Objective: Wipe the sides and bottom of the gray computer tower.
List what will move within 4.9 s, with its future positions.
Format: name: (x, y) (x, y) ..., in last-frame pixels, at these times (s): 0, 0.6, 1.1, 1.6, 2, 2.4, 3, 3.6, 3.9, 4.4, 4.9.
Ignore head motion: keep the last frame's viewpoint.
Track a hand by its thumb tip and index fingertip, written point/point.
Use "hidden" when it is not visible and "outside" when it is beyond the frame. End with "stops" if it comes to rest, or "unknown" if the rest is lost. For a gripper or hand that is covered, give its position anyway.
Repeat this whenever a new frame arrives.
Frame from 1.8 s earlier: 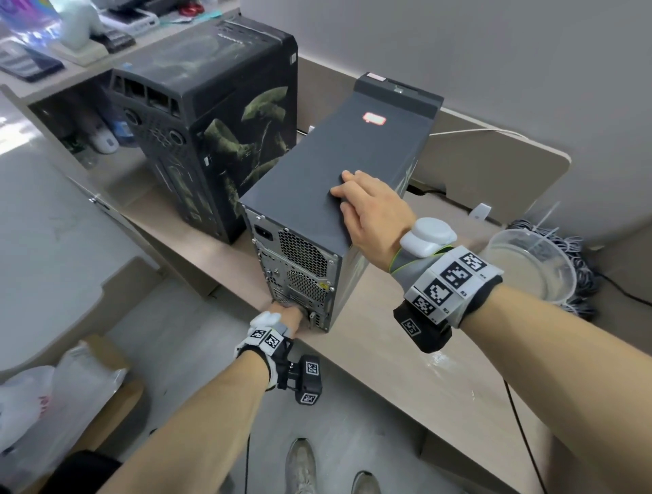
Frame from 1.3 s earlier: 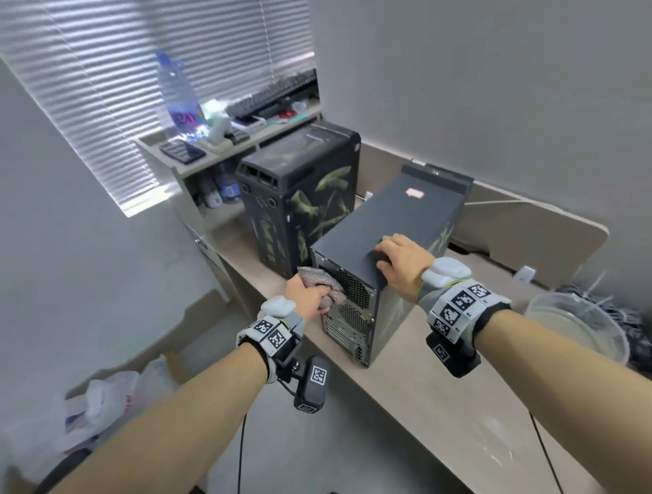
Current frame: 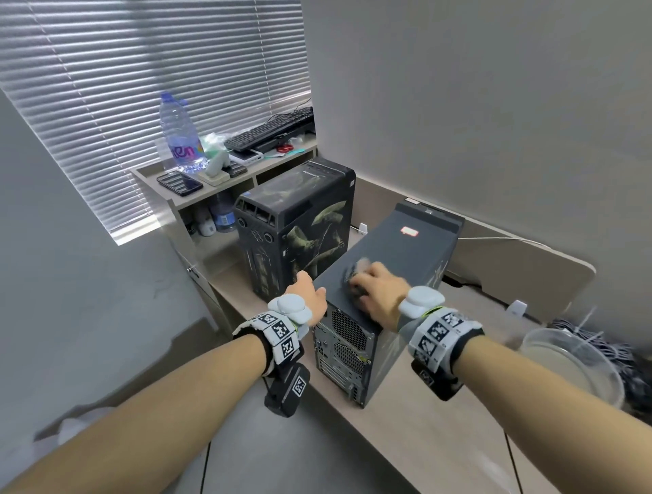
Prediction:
gray computer tower: (383, 295) (374, 290) (373, 283) (370, 285) (369, 288) (374, 287) (377, 287) stops
gray cleaning cloth: (356, 277) (400, 260) (436, 230) (434, 242) (449, 254) (445, 292) (399, 291) (445, 276) (430, 280) (413, 310) (419, 308)
left hand: (320, 288)/(306, 288) (302, 279)/(297, 275) (291, 255)/(278, 255) (302, 262)/(287, 258) (303, 257)/(290, 247) (316, 257)/(322, 259) stops
right hand: (362, 297)/(352, 281) (415, 269)/(408, 249) (449, 239)/(446, 232) (449, 245)/(446, 242) (455, 267)/(459, 263) (453, 295)/(457, 298) (406, 284)/(416, 286) (452, 275)/(456, 280) (436, 278)/(441, 279) (420, 308)/(419, 312) (423, 307)/(423, 305)

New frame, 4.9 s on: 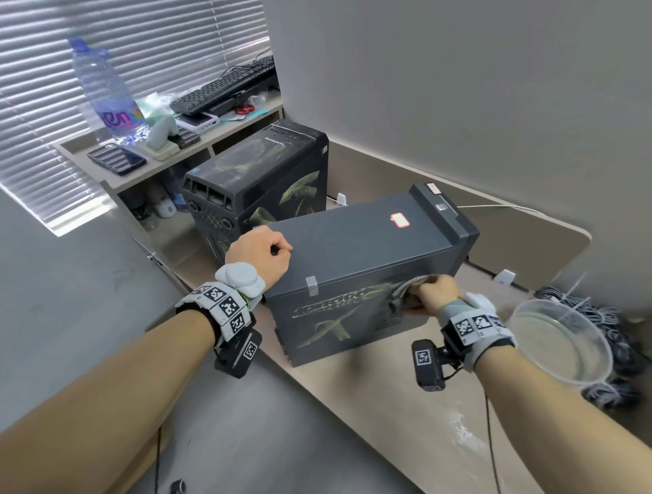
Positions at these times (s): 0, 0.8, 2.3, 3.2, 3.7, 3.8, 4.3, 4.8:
gray computer tower: (362, 272) (359, 275) (351, 272) (345, 272) (349, 269) (351, 270) stops
gray cleaning cloth: (405, 294) (390, 292) (292, 315) (304, 326) (312, 323) (307, 323) (342, 317) (368, 310)
left hand: (282, 248)/(291, 250) (281, 249)/(291, 249) (246, 252)/(272, 249) (241, 263)/(270, 251) (249, 264)/(270, 252) (251, 264)/(270, 252) (269, 262)/(271, 254) (269, 264)/(271, 254)
right hand: (410, 293)/(410, 291) (401, 287)/(404, 288) (297, 301)/(305, 317) (306, 312)/(312, 325) (318, 311)/(323, 321) (318, 317)/(321, 329) (348, 308)/(351, 317) (373, 300)/(377, 308)

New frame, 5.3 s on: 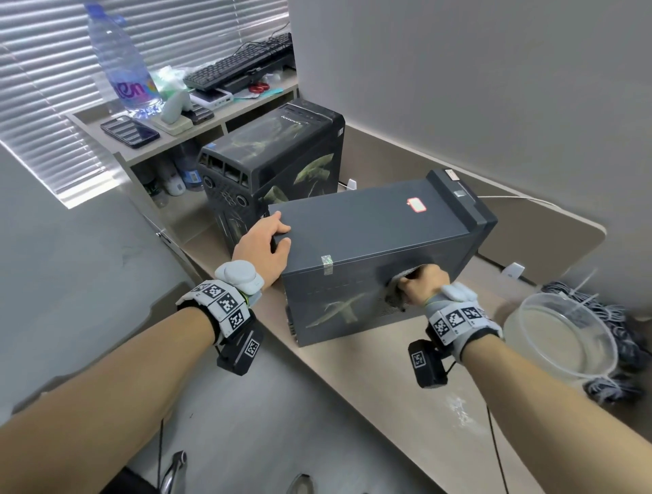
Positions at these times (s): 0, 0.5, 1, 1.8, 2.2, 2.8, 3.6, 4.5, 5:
gray cleaning cloth: (398, 288) (364, 305) (316, 319) (279, 324) (282, 323) (293, 336) (329, 321) (304, 343) (302, 351)
right hand: (402, 282)/(410, 290) (364, 293)/(372, 305) (326, 307)/(329, 319) (288, 308)/(288, 323) (293, 311)/(290, 324) (303, 326)/(299, 335) (343, 314)/(341, 325) (315, 337)/(311, 343) (308, 344)/(304, 350)

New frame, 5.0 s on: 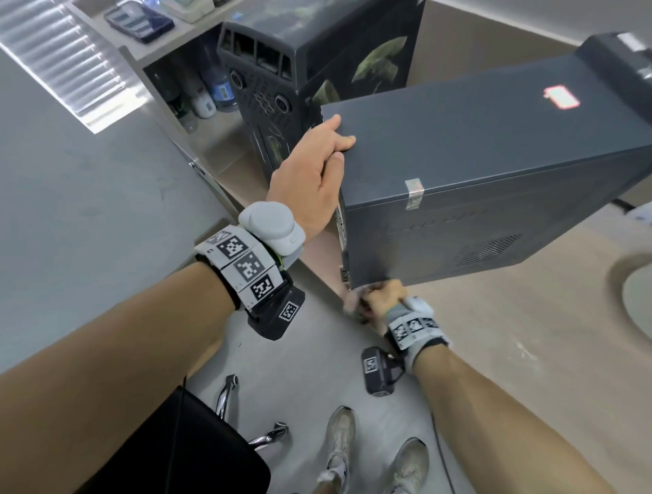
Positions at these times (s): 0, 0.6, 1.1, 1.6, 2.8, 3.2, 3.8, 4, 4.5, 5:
gray computer tower: (479, 167) (475, 165) (477, 163) (478, 163) (503, 172) (509, 171) (508, 171) (508, 172) (512, 170) (516, 168)
gray cleaning cloth: (357, 301) (361, 302) (400, 289) (384, 309) (510, 244) (443, 255) (466, 252) (491, 252) (515, 248) (449, 275)
left hand: (331, 153)/(350, 142) (333, 154)/(351, 141) (333, 155)/(351, 143) (332, 153)/(349, 141) (449, 147)/(445, 149) (449, 174)/(445, 165) (447, 173)/(446, 167) stops
right hand: (364, 294)/(360, 300) (369, 295)/(369, 295) (411, 284)/(408, 289) (392, 299)/(393, 305) (518, 237)/(542, 236) (449, 253)/(462, 251) (475, 244)/(488, 245) (497, 242)/(519, 243) (522, 240)/(540, 240) (457, 267)/(463, 266)

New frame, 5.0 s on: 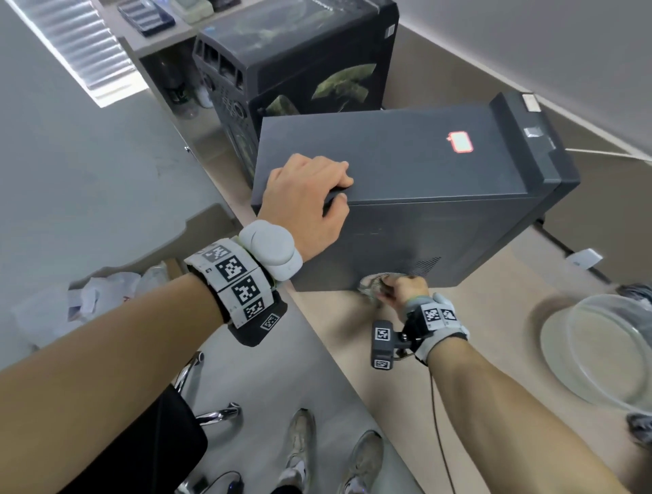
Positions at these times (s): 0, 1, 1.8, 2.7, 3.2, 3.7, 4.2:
gray cleaning cloth: (376, 285) (399, 287) (444, 270) (472, 265) (489, 243) (410, 280) (383, 285)
left hand: (339, 197)/(346, 189) (340, 198)/(347, 191) (394, 192)/(402, 183) (408, 197)/(419, 190) (404, 201)/(422, 191) (396, 198)/(423, 189) (395, 195)/(423, 189)
right hand: (385, 279)/(388, 279) (405, 287)/(409, 280) (448, 269)/(449, 270) (481, 260)/(504, 262) (500, 235)/(530, 240) (413, 277)/(419, 278) (385, 283)/(394, 282)

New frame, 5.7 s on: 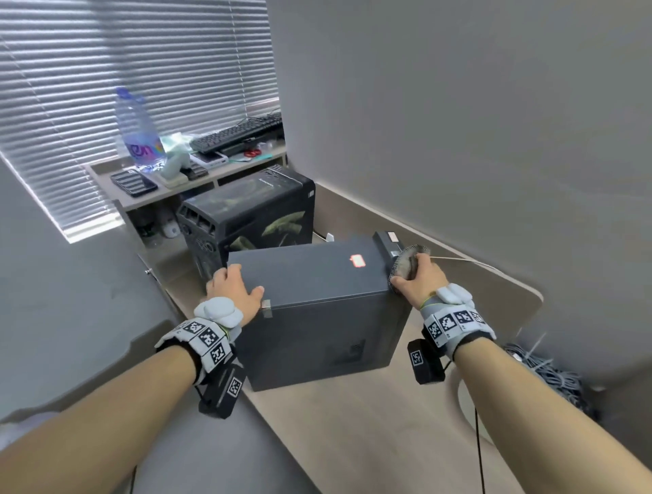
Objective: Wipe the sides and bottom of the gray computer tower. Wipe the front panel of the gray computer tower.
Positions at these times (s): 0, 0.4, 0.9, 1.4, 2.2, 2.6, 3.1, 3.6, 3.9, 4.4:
gray computer tower: (321, 308) (319, 308) (321, 315) (329, 317) (346, 310) (365, 314) (368, 314) (365, 315) (367, 315) (369, 311)
gray cleaning cloth: (406, 262) (405, 274) (419, 313) (419, 280) (423, 307) (421, 340) (372, 284) (338, 291) (376, 295) (401, 258)
left hand: (260, 289)/(238, 271) (257, 292)/(241, 282) (262, 282)/(258, 255) (281, 290)/(250, 315) (329, 282)/(308, 293) (338, 269)/(336, 266) (333, 278)/(337, 271) (311, 298)/(327, 295) (329, 288)/(334, 289) (347, 298)/(344, 289)
right hand: (393, 279)/(413, 267) (398, 282)/(416, 277) (402, 319)/(434, 319) (411, 279)/(429, 262) (418, 298)/(433, 304) (412, 324)/(436, 337) (387, 293)/(374, 282) (361, 311)/(340, 308) (402, 311)/(389, 309) (414, 268)/(406, 262)

